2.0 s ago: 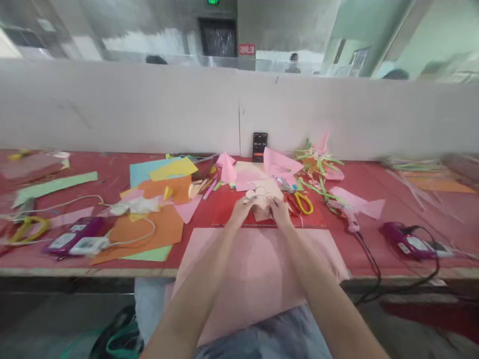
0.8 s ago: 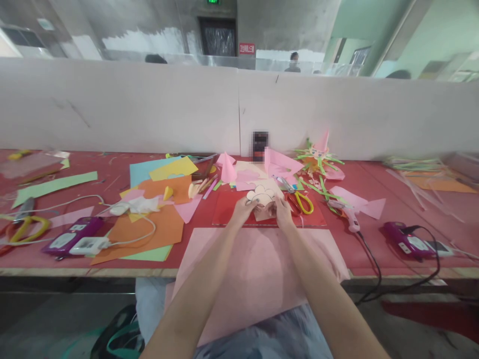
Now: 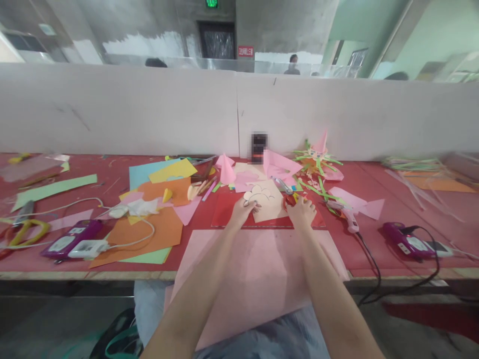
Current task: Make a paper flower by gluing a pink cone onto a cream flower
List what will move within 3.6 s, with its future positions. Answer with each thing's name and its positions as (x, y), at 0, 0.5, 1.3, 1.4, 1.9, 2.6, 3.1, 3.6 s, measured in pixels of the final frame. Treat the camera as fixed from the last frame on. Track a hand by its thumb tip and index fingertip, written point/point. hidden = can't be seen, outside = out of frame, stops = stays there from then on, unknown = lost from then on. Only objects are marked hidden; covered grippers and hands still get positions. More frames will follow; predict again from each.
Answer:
left hand: (257, 201)/(256, 204) (257, 201)/(256, 202) (257, 201)/(255, 208) (258, 201)/(255, 209) (265, 208)/(266, 206) (260, 203)/(264, 207) stops
right hand: (289, 203)/(299, 199) (296, 203)/(302, 195) (280, 198)/(278, 206) (276, 200)/(277, 209) (279, 200)/(283, 207) (274, 203)/(277, 209) stops

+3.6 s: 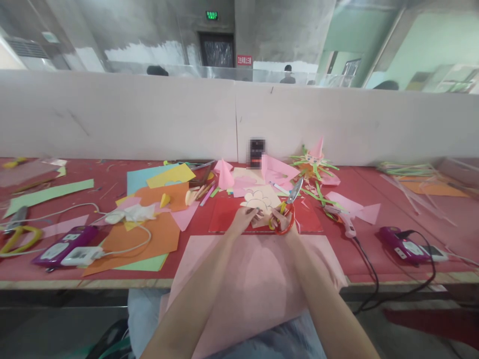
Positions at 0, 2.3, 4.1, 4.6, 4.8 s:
cream paper flower: (259, 200) (256, 181) stops
red and yellow handled scissors: (288, 205) hidden hidden hidden (274, 219)
left hand: (260, 208)/(262, 213) (261, 190)/(264, 191) (258, 191)/(260, 194) stops

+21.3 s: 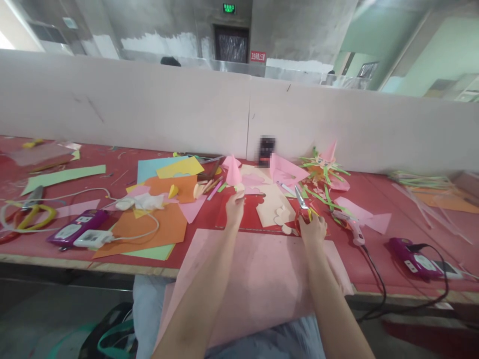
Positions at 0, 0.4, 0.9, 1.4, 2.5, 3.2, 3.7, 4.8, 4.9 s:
cream paper flower: (283, 220) (283, 220) (283, 220) (277, 216) (266, 210) (270, 206) stops
cream paper petal piece: (239, 189) (210, 199) (210, 199) hidden hidden hidden hidden hidden hidden
left hand: (242, 201)/(244, 192) (239, 196)/(220, 183) (234, 198)/(234, 187) (222, 203)/(220, 198) (262, 206)/(262, 202) (265, 206)/(265, 203) (266, 207)/(267, 204) (268, 212)/(269, 209) (268, 213)/(270, 211)
right hand: (301, 216)/(309, 214) (303, 216)/(303, 214) (300, 215)/(297, 216) (279, 214)/(274, 214) (267, 205)/(271, 212) (276, 202)/(278, 209) (277, 201)/(279, 209) (276, 201)/(278, 209) (273, 202)/(275, 209)

